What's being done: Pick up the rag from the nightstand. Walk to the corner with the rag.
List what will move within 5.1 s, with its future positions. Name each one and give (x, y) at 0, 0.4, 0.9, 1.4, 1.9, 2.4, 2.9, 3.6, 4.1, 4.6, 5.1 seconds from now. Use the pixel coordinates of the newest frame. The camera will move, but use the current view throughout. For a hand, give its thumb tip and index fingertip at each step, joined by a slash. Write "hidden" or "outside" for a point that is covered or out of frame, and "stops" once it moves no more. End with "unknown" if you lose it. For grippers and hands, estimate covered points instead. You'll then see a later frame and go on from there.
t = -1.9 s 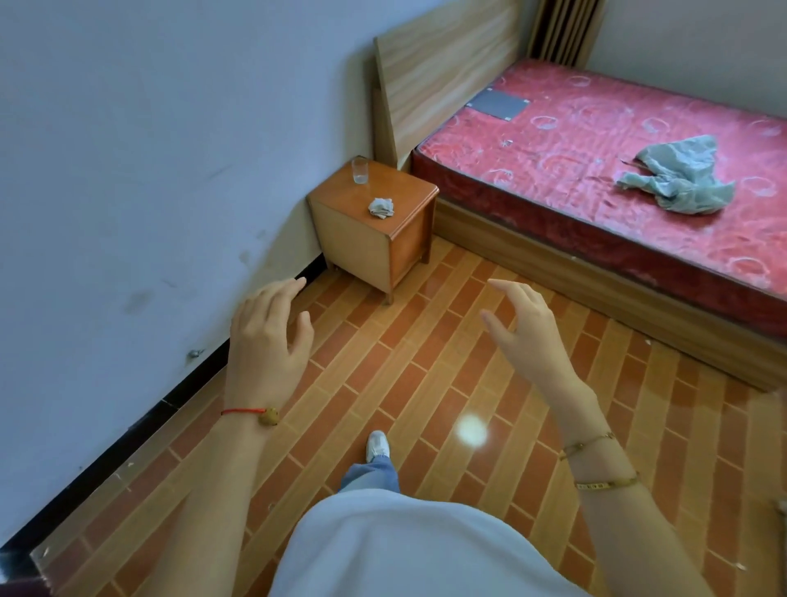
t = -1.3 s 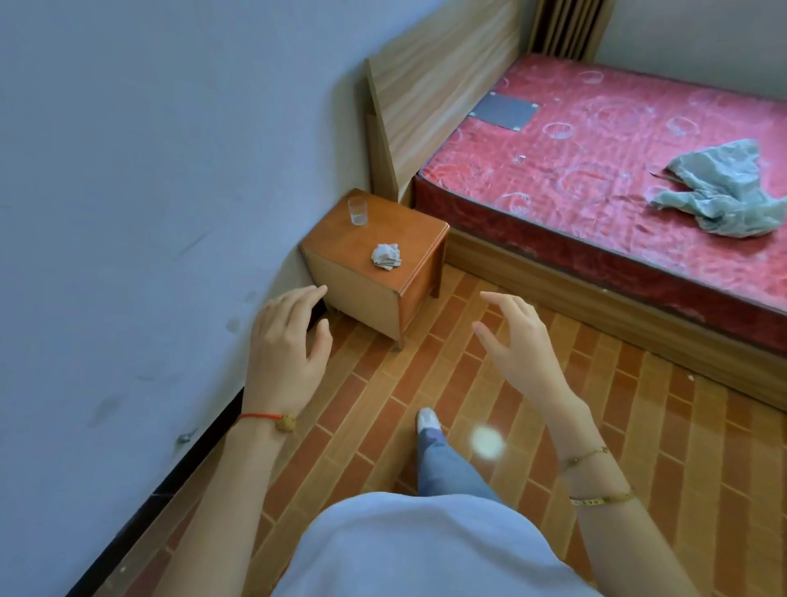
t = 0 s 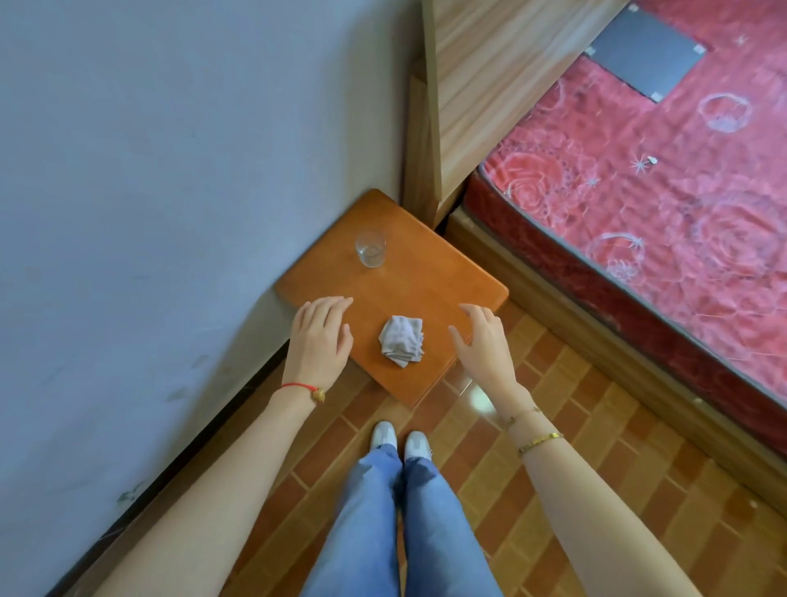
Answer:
crumpled light gray rag: (401, 340) (401, 340) (396, 340) (431, 324) (531, 397) (733, 571) outside outside outside outside hidden
left hand: (340, 325)/(346, 304) (354, 329)/(354, 306) (356, 332)/(353, 310) (352, 323)/(353, 300) (377, 350)/(388, 319) (519, 409)/(541, 382) outside outside outside outside unknown
right hand: (452, 325)/(462, 305) (411, 334)/(421, 323) (403, 339)/(411, 329) (436, 324)/(442, 318) (538, 389)/(544, 367) (750, 565)/(768, 543) outside outside outside unknown

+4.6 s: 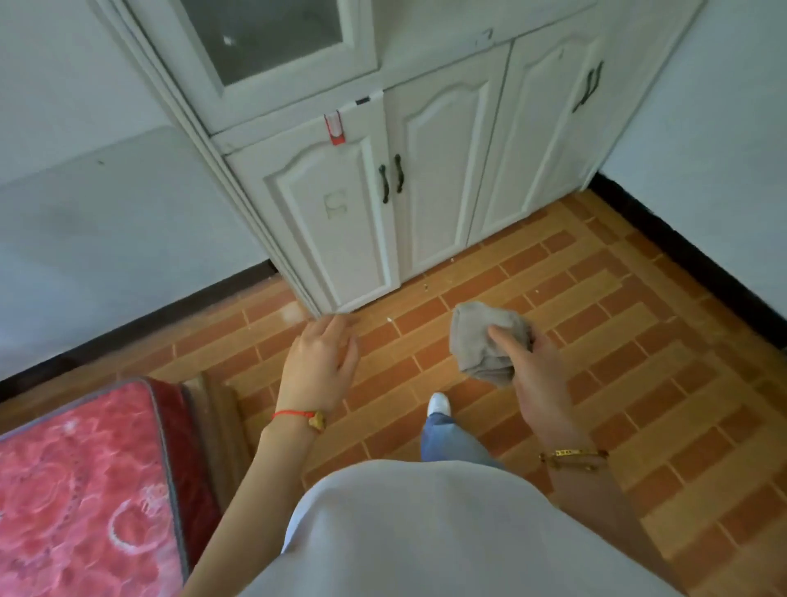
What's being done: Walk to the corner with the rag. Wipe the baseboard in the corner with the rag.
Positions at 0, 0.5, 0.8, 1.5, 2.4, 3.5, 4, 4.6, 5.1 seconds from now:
crumpled light gray rag: (487, 341) (588, 214) (618, 172) (702, 82) (696, 115) (600, 214) (601, 216) (598, 212) (583, 201)
left hand: (352, 333)/(355, 322) (477, 179)/(475, 183) (528, 127)/(525, 135) (630, 39)/(633, 41) (651, 97)/(657, 95) (578, 207)/(580, 208) (572, 214)/(575, 212) stops
right hand: (490, 327)/(495, 315) (594, 198)/(601, 197) (623, 161)/(634, 160) (712, 70)/(716, 79) (702, 110)/(705, 115) (600, 213)/(606, 214) (597, 219)/(599, 215) (596, 215)/(599, 212) (582, 207)/(584, 202)

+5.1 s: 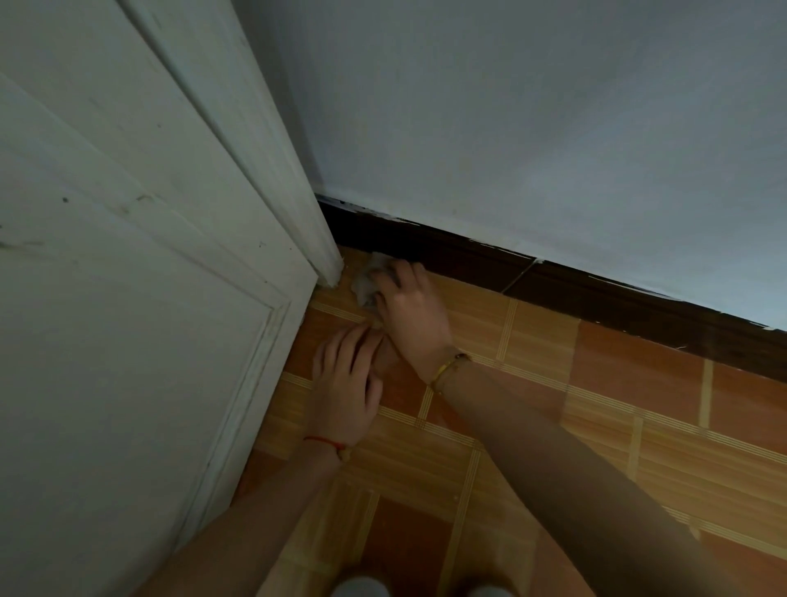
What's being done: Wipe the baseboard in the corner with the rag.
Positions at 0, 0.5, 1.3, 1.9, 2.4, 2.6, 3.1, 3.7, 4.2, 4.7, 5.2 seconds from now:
crumpled light gray rag: (375, 281) (445, 297) (427, 293) (474, 308) (392, 291) (481, 311) (425, 259) (396, 254) (402, 257) (457, 265) (391, 251)
left hand: (370, 367)/(376, 331) (371, 366)/(377, 331) (362, 367)/(364, 332) stops
right hand: (385, 304)/(381, 284) (448, 314)/(448, 298) (430, 311)/(429, 292) (475, 322)/(484, 307) (400, 308)/(399, 290) (483, 325)/(491, 308) (448, 276)/(438, 261) (399, 255)/(420, 261) (405, 259)/(429, 262) (462, 268)/(486, 275) (396, 257)/(415, 257)

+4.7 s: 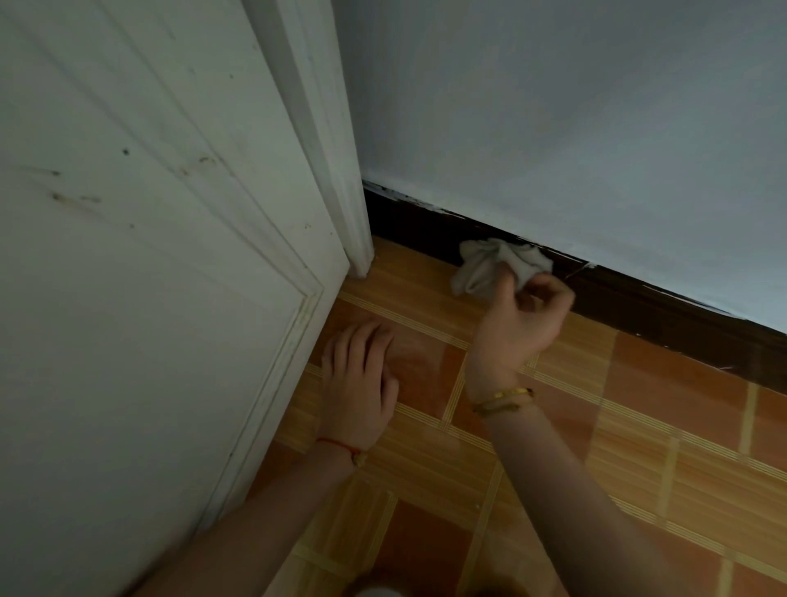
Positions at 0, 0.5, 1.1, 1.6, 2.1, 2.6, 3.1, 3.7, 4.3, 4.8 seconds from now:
crumpled light gray rag: (498, 266) (430, 246) (455, 265) (543, 302) (489, 265) (511, 274) (429, 243) (420, 234) (526, 295) (624, 309)
right hand: (504, 269)/(529, 278) (434, 253)/(455, 254) (451, 271)/(476, 270) (547, 306)/(572, 310) (494, 275)/(519, 273) (517, 277)/(543, 283) (437, 255)/(455, 254) (419, 247)/(442, 245) (529, 299)/(556, 297) (634, 314)/(662, 324)

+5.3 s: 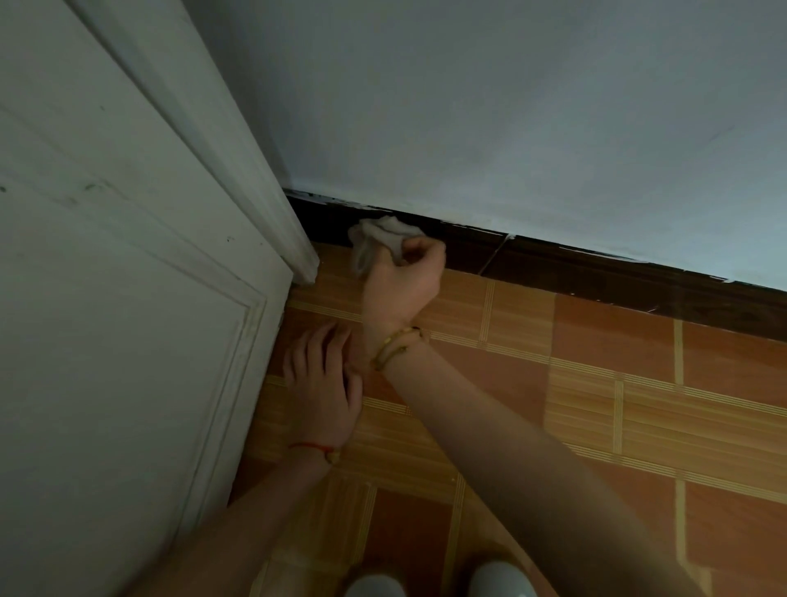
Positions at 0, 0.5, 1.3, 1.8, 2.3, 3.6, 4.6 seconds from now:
crumpled light gray rag: (384, 241) (541, 276) (551, 283) (536, 282) (460, 291) (614, 333) (613, 331)
left hand: (349, 367)/(342, 330) (347, 365)/(344, 332) (346, 366)/(342, 332) (414, 363)/(416, 330) (417, 364)/(420, 328) (422, 366)/(420, 331) (456, 367)/(451, 332)
right hand: (384, 255)/(405, 244) (551, 278)/(574, 280) (557, 286)/(582, 286) (542, 286)/(565, 283) (458, 301)/(473, 279) (621, 336)/(641, 318) (618, 338)/(629, 318)

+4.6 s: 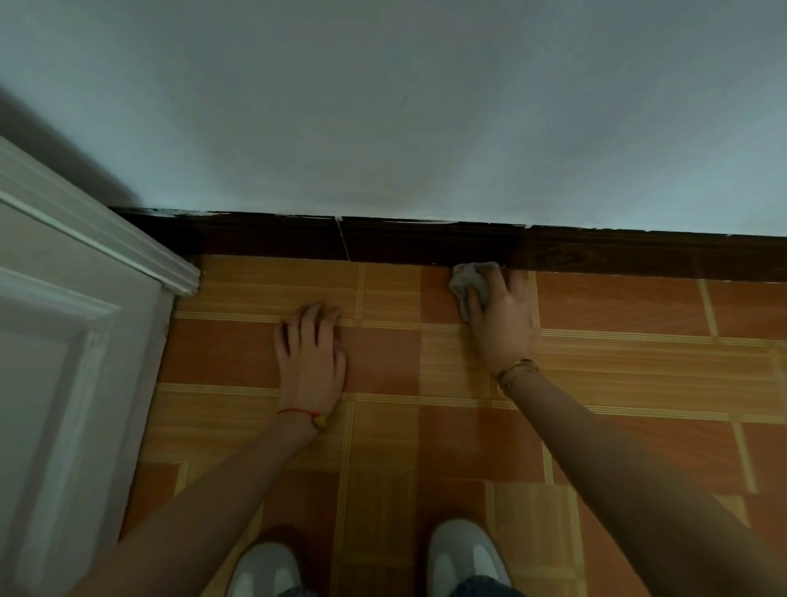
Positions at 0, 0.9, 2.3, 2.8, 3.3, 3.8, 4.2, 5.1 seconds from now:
crumpled light gray rag: (471, 288) (511, 273) (477, 251) (386, 246) (422, 245) (439, 249) (424, 250) (430, 245)
left hand: (332, 344)/(329, 314) (367, 338)/(362, 310) stops
right hand: (474, 293)/(483, 273) (520, 268)/(534, 268) (485, 249)/(505, 249) (395, 252)/(414, 244) (430, 244)/(452, 245) (449, 250)/(470, 246) (427, 253)/(450, 248) (434, 248)/(458, 242)

